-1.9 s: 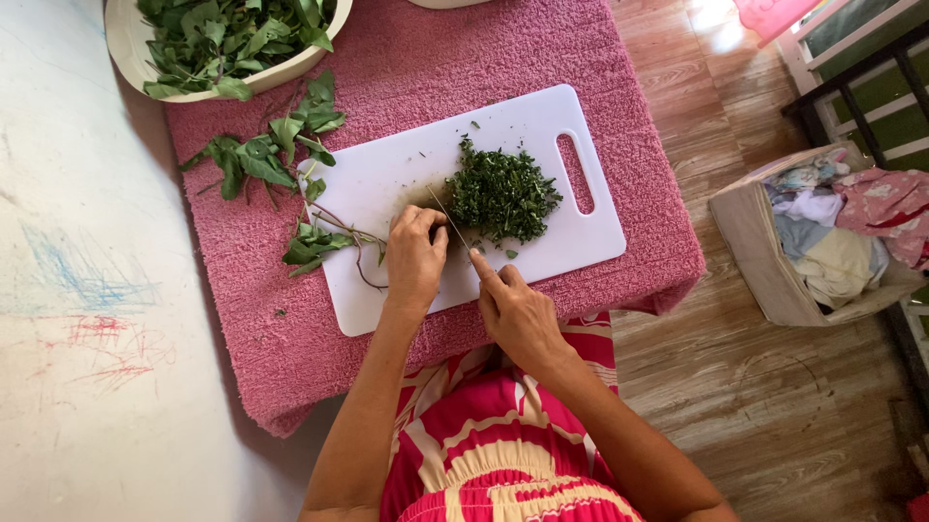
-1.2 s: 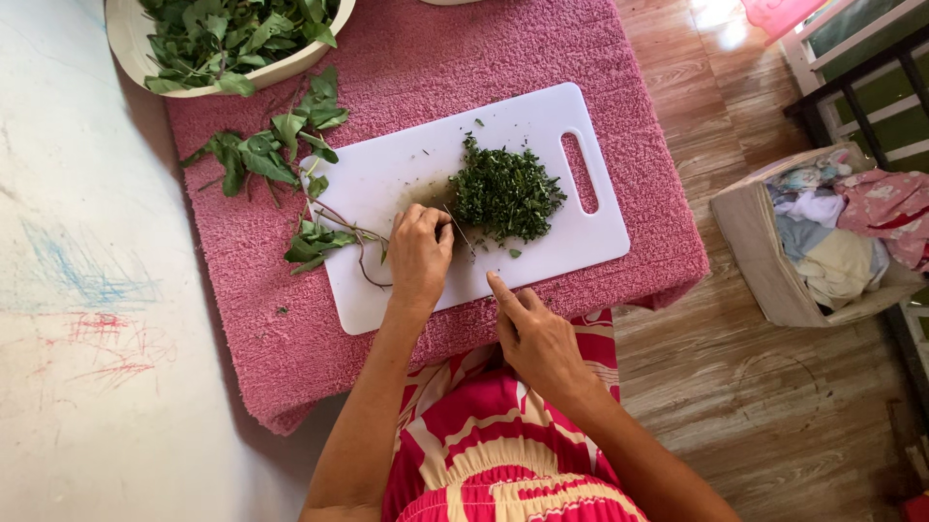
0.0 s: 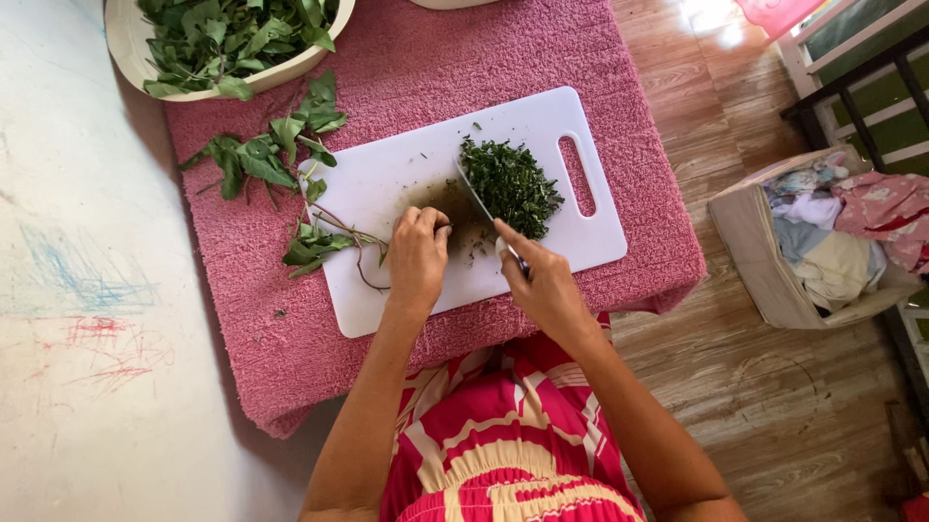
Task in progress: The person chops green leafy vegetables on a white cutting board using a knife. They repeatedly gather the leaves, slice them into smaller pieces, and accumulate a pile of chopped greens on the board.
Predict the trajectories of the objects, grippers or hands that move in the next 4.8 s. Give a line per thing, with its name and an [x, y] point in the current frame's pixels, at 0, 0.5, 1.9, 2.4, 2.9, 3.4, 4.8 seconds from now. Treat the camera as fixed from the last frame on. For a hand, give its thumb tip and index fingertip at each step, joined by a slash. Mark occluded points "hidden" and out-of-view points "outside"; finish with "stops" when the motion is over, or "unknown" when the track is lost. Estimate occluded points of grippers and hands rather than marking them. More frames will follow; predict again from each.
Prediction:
kitchen knife: [480, 204] [472, 252] [458, 237] [466, 247] [458, 237] [474, 235] [466, 243]
right hand: [505, 261]/[499, 225] [503, 319]/[494, 275] [486, 299]/[478, 259] [498, 309]/[488, 270] [489, 296]/[480, 255] [505, 298]/[493, 254] [494, 304]/[485, 266]

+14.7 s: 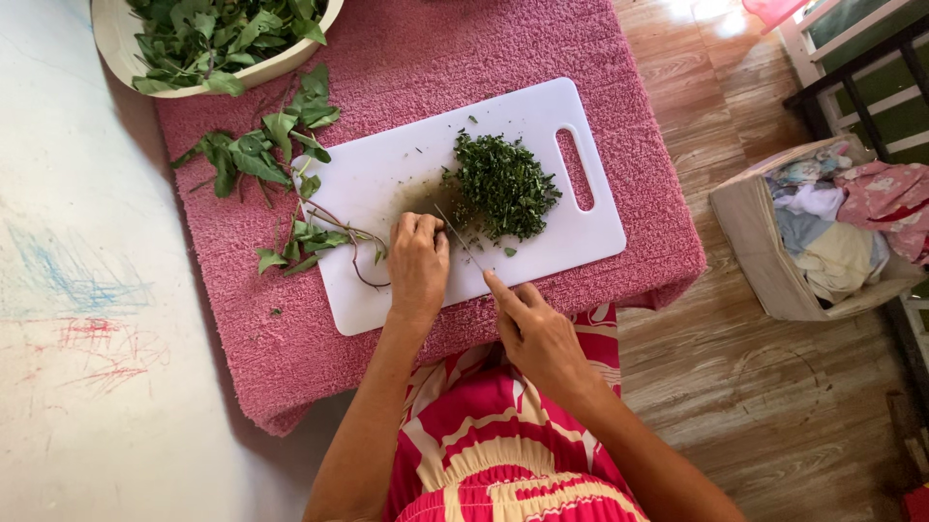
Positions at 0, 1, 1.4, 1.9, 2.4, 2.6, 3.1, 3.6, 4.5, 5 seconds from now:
right hand: [500, 312]/[488, 272] [499, 319]/[489, 277] [489, 303]/[477, 266] [500, 309]/[488, 268] [485, 300]/[473, 262] [486, 296]/[475, 256] [506, 311]/[494, 268] [491, 303]/[480, 265] [493, 309]/[480, 272] [497, 300]/[485, 260]

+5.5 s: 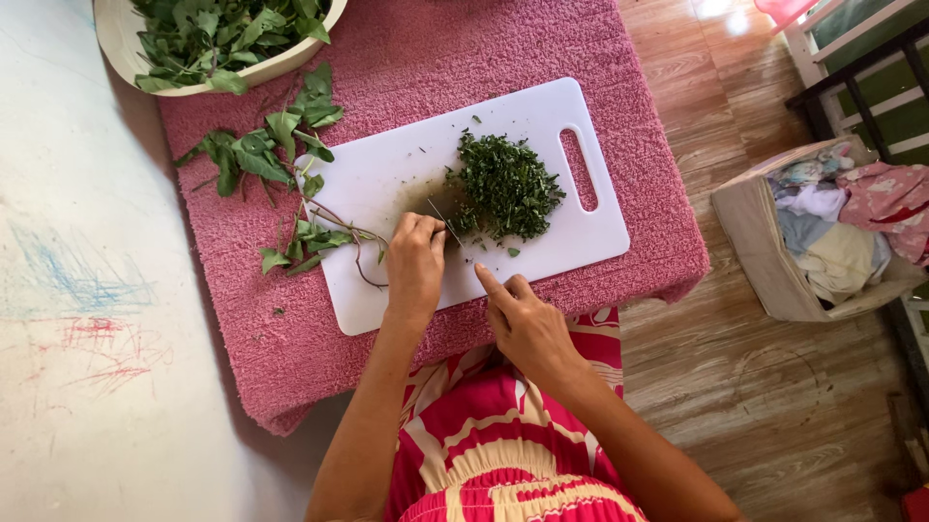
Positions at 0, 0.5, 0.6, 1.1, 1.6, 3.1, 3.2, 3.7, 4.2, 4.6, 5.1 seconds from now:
right hand: [491, 305]/[480, 266] [506, 297]/[495, 257] [508, 302]/[496, 262] [499, 314]/[488, 273] [502, 299]/[492, 258] [496, 306]/[485, 268] [493, 299]/[482, 260] [507, 312]/[494, 273] [489, 287]/[478, 249] [505, 312]/[492, 273] [492, 300]/[479, 257]

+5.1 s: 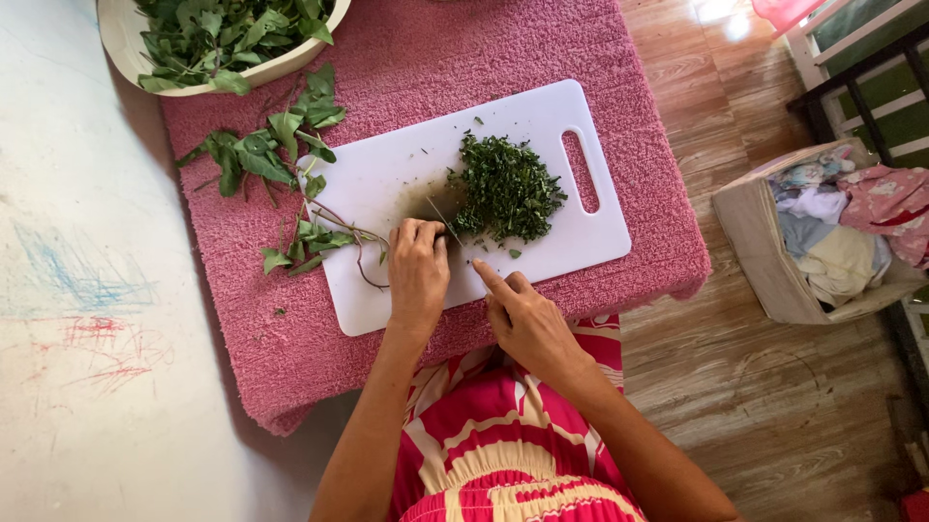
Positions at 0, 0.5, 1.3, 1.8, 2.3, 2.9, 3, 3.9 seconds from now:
kitchen knife: [459, 241] [480, 230] [465, 236] [469, 251] [465, 242] [458, 235] stops
right hand: [492, 302]/[480, 259] [512, 293]/[503, 250] [495, 293]/[485, 254] [501, 314]/[490, 275] [502, 305]/[489, 267] [489, 290]/[478, 252] stops

